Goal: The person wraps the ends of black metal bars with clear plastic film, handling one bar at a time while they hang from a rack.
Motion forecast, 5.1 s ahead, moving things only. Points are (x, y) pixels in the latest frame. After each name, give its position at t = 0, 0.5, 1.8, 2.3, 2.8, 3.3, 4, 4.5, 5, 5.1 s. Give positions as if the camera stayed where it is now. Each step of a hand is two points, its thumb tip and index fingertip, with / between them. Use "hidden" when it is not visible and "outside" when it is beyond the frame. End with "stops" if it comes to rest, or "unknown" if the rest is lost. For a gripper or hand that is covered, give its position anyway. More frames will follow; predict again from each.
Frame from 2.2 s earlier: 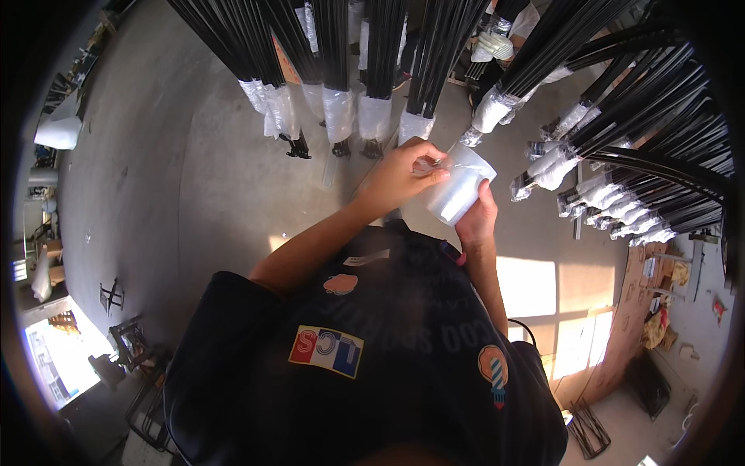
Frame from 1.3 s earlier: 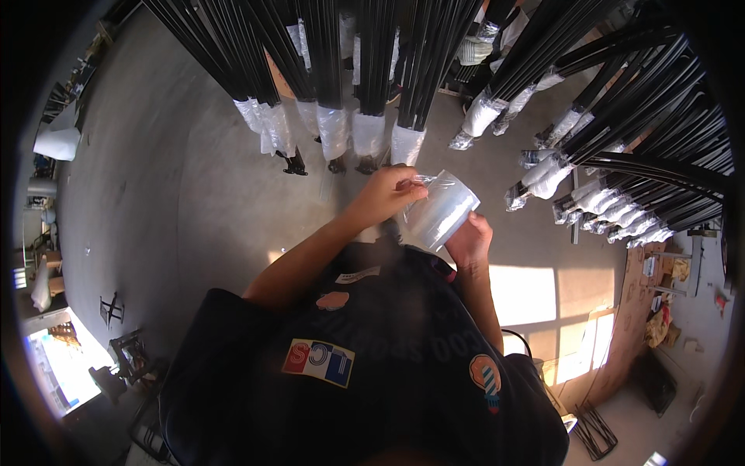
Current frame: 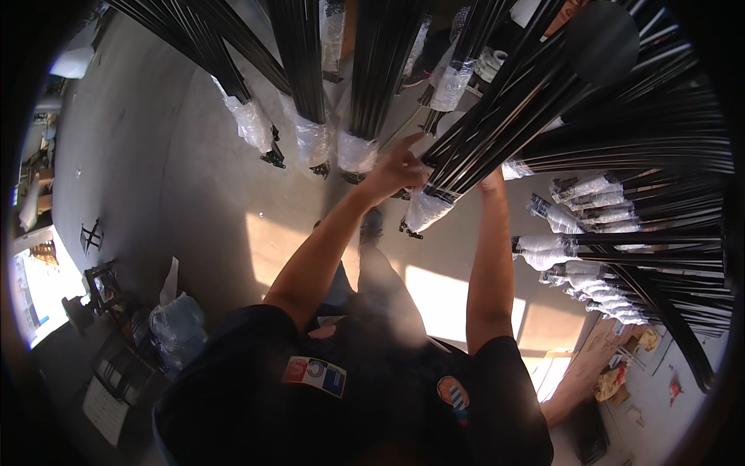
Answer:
roll of clear plastic film: (459, 164) (457, 140) (419, 170) (411, 157) (392, 261) (444, 276) (392, 212) (362, 178) (367, 188) (372, 190)
bundle of black metal bars with wrapped end: (495, 130) (493, 148) (490, 172) (476, 173) (473, 153) (477, 162) (478, 165) (469, 159) (488, 167) (489, 171)
left hand: (423, 175)/(425, 160) (410, 187)/(413, 178) (419, 216)/(405, 148) (409, 202)/(398, 141) (385, 297)/(380, 231) (422, 300)/(432, 250) (431, 252)/(432, 224) (362, 216)/(333, 166) (378, 224)/(351, 171) (382, 227)/(356, 175)
right hand: (463, 146)/(470, 125) (478, 156)/(466, 134) (432, 232)/(440, 207) (412, 223)/(422, 214) (406, 210)/(415, 200) (449, 301)/(455, 249) (451, 171)/(454, 159) (381, 166)/(377, 151) (435, 248)/(425, 226) (426, 262)/(422, 229)

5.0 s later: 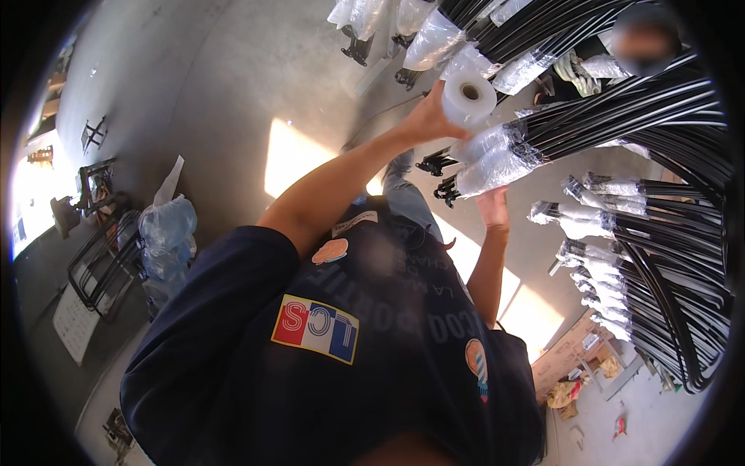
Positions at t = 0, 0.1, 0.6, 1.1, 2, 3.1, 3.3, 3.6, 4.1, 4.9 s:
roll of clear plastic film: (468, 100) (474, 103) (461, 114) (478, 193) (476, 182) (463, 173) (485, 182) (499, 179) (485, 119) (441, 109)
bundle of black metal bars with wrapped end: (565, 128) (567, 130) (562, 126) (548, 116) (525, 122) (556, 118) (552, 114) (542, 119) (557, 146) (551, 118)
left hand: (468, 136)/(454, 81) (474, 140)/(459, 86) (451, 149)/(444, 95) (436, 204)/(452, 150) (445, 138)/(457, 129) (473, 170)/(452, 123) (469, 161)/(451, 119) (458, 168)/(448, 124) (435, 155)/(446, 133) (440, 116)/(448, 86)
right hand: (503, 181)/(489, 161) (492, 190)/(486, 163) (481, 182)/(491, 152) (487, 208)/(500, 181) (492, 206)/(499, 171) (476, 186)/(491, 173) (504, 190)/(510, 179) (512, 170)/(520, 160) (509, 120)/(498, 103) (478, 176)/(488, 142)

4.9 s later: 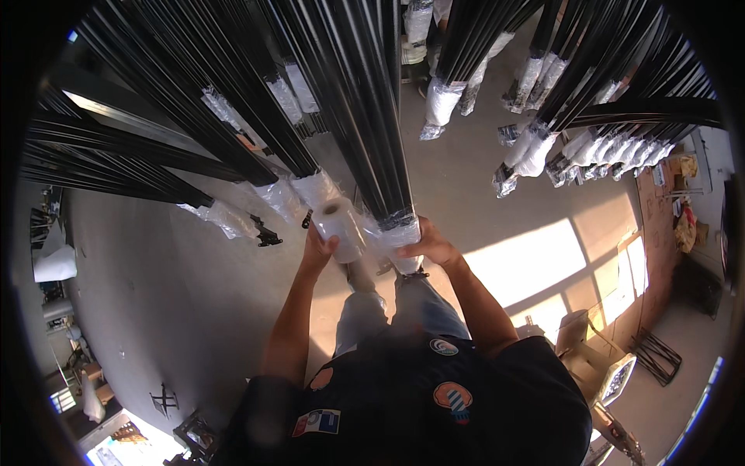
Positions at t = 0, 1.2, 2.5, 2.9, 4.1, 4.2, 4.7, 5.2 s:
roll of clear plastic film: (340, 230) (416, 284) (355, 255) (395, 284) (433, 302) (432, 301) (465, 284) (405, 228)
bundle of black metal bars with wrapped end: (378, 163) (384, 177) (409, 176) (426, 192) (426, 204) (426, 203) (439, 199) (444, 220)
left hand: (342, 238)/(329, 207) (410, 215)/(372, 188) (367, 274)/(346, 245) (396, 308)/(379, 279) (378, 238)/(403, 244) (379, 238)/(404, 243) (400, 246)/(417, 247) (402, 265)/(399, 271)
right hand: (397, 256)/(385, 219) (414, 304)/(418, 262) (407, 241)/(412, 218) (387, 308)/(398, 268) (446, 309)/(444, 268) (447, 310)/(444, 268) (462, 292)/(483, 252) (421, 237)/(414, 211)

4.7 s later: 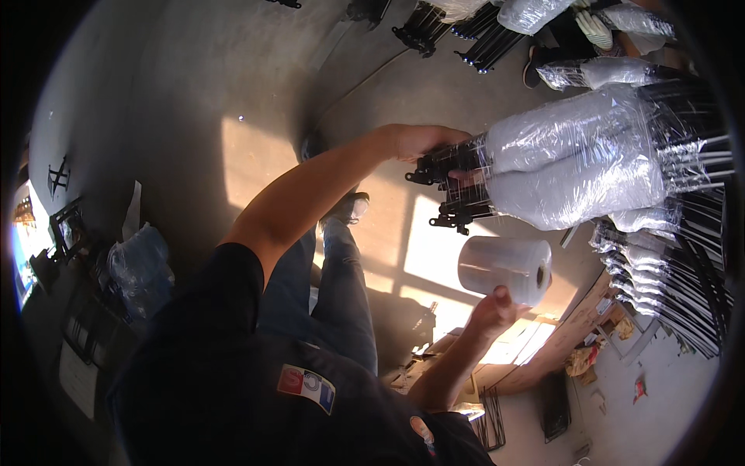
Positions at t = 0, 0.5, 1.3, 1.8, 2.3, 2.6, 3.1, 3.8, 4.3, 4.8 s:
roll of clear plastic film: (504, 269) (479, 131) (463, 118) (400, 122) (441, 226) (436, 231) (501, 227) (450, 118) (418, 92) (441, 77)
bundle of black metal bars with wrapped end: (600, 157) (607, 192) (605, 167) (601, 153) (606, 146) (607, 138) (605, 166) (602, 148) (574, 90) (589, 98)
left hand: (468, 146)/(483, 168) (448, 171)/(432, 174) (449, 150)/(458, 98) (388, 173)/(394, 91) (409, 230)/(429, 190) (500, 181)/(523, 123) (491, 192)/(523, 172) (513, 172)/(524, 133) (429, 82)/(426, 80) (447, 68)/(446, 55)
right hand: (505, 281)/(546, 251) (497, 162)/(503, 126) (481, 226)/(490, 179) (476, 196)/(489, 179) (418, 256)/(465, 205) (413, 248)/(472, 209) (497, 223)/(505, 201) (477, 152)/(469, 131) (460, 119)/(448, 111) (485, 107)/(509, 89)

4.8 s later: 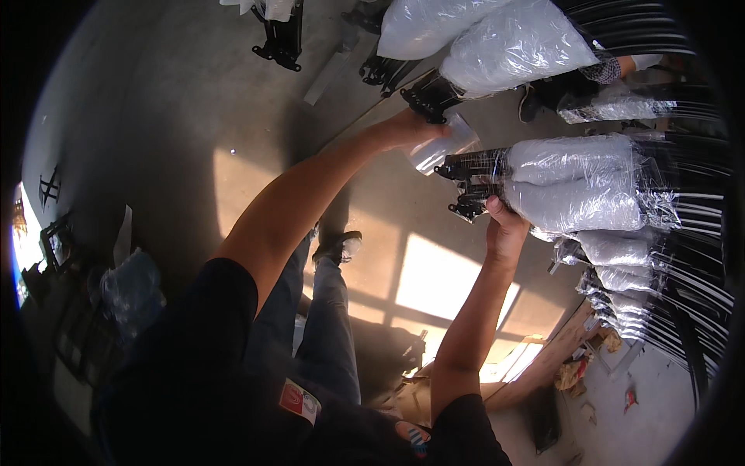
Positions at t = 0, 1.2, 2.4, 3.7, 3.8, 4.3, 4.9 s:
roll of clear plastic film: (442, 143) (483, 223) (418, 199) (414, 254) (416, 274) (494, 261) (514, 236)
bundle of black metal bars with wrapped end: (594, 183) (609, 177) (544, 175) (528, 160) (529, 164) (533, 159) (539, 140)
left hand: (451, 137)/(448, 116) (475, 242)/(484, 191) (480, 213)/(494, 185) (473, 207)/(480, 190) (471, 208)/(475, 193) (465, 212)/(469, 197) (462, 203)/(465, 191)
right hand: (489, 197)/(513, 168) (488, 255)/(497, 218) (469, 191)/(458, 164) (419, 288)/(439, 245) (430, 308)/(440, 254) (510, 302)/(503, 255) (532, 271)/(514, 236)

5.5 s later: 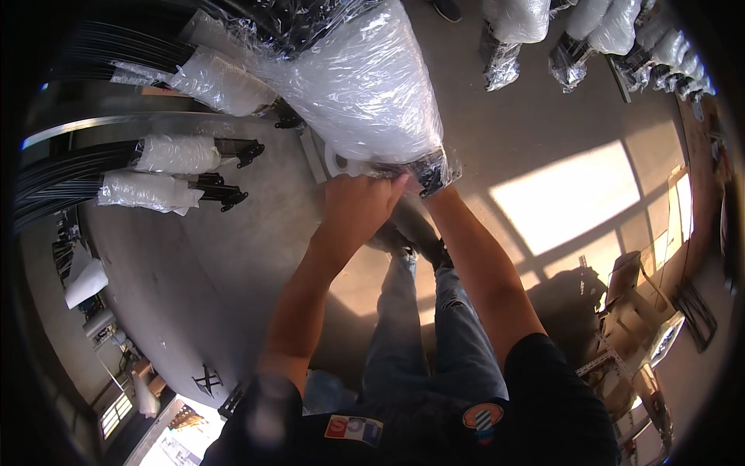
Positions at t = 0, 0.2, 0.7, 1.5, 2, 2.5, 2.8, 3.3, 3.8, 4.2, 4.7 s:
roll of clear plastic film: (347, 162) (392, 173) (379, 175) (382, 213) (402, 229) (388, 271) (408, 266) (416, 265) (336, 265) (300, 173) (465, 125)
bundle of black metal bars with wrapped end: (355, 82) (325, 65) (369, 66) (378, 70) (398, 74) (400, 79) (406, 81) (410, 77) (378, 98) (351, 102) (400, 74)
left hand: (411, 193)/(381, 191) (401, 186)/(385, 181) (357, 174)/(387, 166) (367, 175)/(403, 171) (385, 263)/(395, 195) (380, 295)/(377, 236) (392, 281)/(413, 247) (397, 282)/(420, 244) (339, 294)/(319, 239) (314, 180)/(287, 157) (391, 136)/(389, 109)
right hand: (406, 125)/(380, 130) (396, 143)/(373, 147) (407, 165)/(383, 159) (405, 216)/(404, 192) (423, 242)/(418, 196) (447, 203)/(429, 188) (448, 185)/(429, 183) (454, 175)/(423, 183) (437, 214)/(402, 162) (428, 183)/(400, 168) (429, 125)/(434, 100)

